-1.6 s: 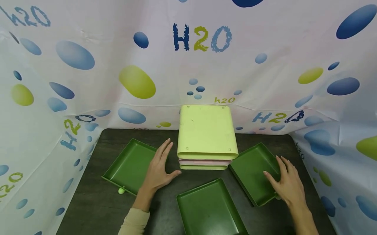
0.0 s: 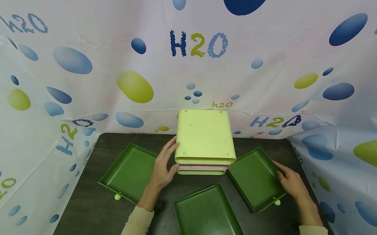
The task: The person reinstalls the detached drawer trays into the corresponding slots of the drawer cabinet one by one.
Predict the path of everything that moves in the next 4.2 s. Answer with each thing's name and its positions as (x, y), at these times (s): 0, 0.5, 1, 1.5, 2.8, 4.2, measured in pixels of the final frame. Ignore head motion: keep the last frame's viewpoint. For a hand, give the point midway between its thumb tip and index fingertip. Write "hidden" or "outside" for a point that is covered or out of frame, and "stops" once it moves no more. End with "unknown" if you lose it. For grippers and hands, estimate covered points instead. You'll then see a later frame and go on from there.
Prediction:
green drawer tray with knob: (258, 179) (258, 179) (259, 179) (260, 181) (263, 187) (265, 196)
right hand: (277, 166) (277, 167) (277, 171) (278, 174) (286, 188) (292, 200)

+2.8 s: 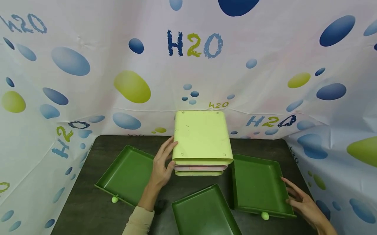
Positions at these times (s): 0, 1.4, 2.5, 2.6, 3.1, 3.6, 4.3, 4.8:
green drawer tray with knob: (261, 186) (263, 194) (266, 203) (265, 202) (256, 204) (249, 203) (232, 201) (223, 201)
right hand: (283, 187) (290, 198) (299, 207) (298, 207) (290, 209) (284, 208) (264, 202) (256, 200)

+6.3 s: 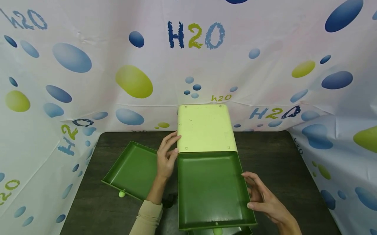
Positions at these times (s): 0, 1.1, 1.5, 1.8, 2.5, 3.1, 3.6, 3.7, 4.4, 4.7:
green drawer tray with knob: (213, 189) (212, 184) (212, 183) (212, 182) (210, 179) (209, 178) (208, 176) (208, 176) (208, 174) (209, 172)
right hand: (244, 187) (242, 180) (242, 179) (241, 178) (241, 175) (239, 172) (239, 169) (238, 169) (237, 167) (238, 164)

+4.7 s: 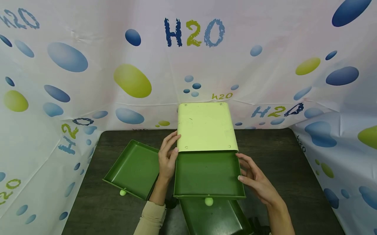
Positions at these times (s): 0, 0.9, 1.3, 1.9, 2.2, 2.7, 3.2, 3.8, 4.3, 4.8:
green drawer tray with knob: (209, 173) (210, 173) (210, 173) (212, 172) (212, 172) (212, 172) (211, 170) (210, 167) (210, 166) (209, 165)
right hand: (238, 165) (239, 170) (238, 172) (243, 177) (240, 177) (240, 178) (240, 175) (238, 171) (237, 168) (236, 166)

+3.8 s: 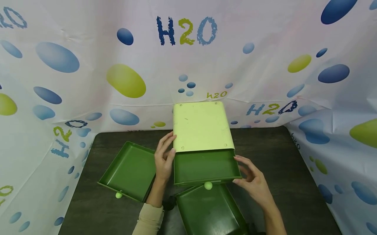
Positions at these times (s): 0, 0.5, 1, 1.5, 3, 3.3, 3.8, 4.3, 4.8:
green drawer tray with knob: (207, 166) (206, 165) (206, 163) (206, 162) (205, 158) (204, 157) stops
right hand: (234, 169) (233, 167) (232, 165) (232, 162) (233, 153) (232, 152) (230, 149) (228, 148) (227, 148)

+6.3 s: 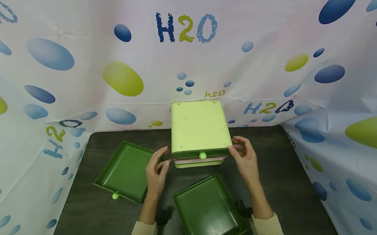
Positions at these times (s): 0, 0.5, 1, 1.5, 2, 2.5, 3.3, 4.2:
left hand: (167, 155) (168, 163) (170, 171) (174, 180) (172, 184) (175, 192) (179, 203) (180, 202)
right hand: (231, 142) (231, 137) (230, 137) (225, 137) (224, 137) stops

